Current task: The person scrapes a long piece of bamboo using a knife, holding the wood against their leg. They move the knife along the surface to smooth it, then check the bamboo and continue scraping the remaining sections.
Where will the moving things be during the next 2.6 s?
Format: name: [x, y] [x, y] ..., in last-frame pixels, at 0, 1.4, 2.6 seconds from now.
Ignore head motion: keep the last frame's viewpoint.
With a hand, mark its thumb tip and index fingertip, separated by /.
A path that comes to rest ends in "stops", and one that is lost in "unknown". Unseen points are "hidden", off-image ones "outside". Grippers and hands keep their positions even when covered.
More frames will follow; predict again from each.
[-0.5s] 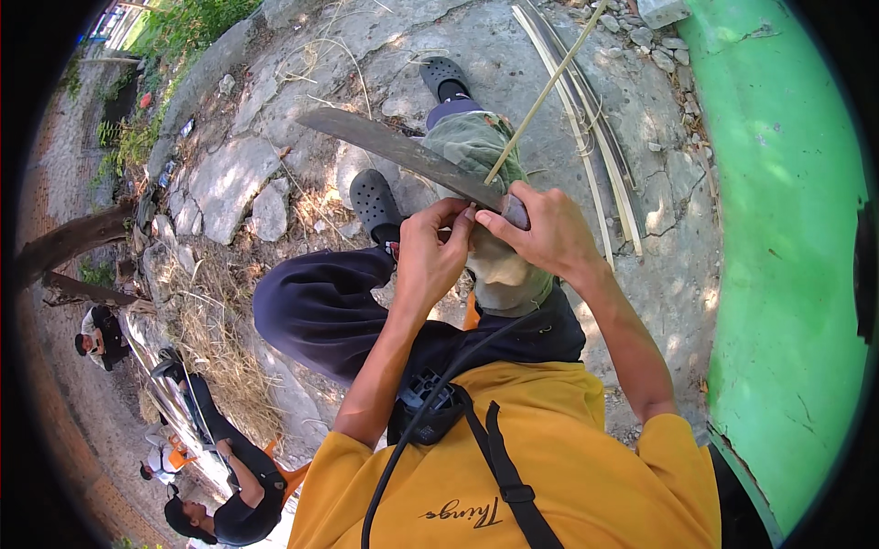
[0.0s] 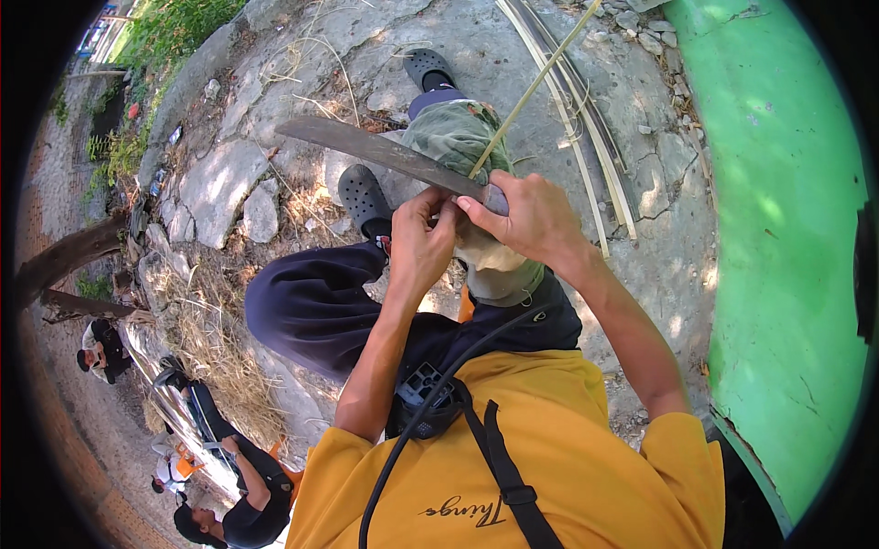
long machete knife: [391, 155] [401, 150] [415, 132]
thin bamboo strip: [526, 95] [529, 104] [520, 123]
left hand: [451, 196]/[459, 194] [462, 208]/[471, 223] [462, 228]/[472, 242]
right hand: [460, 205]/[498, 194] [473, 202]/[505, 196] [480, 191]/[509, 185]

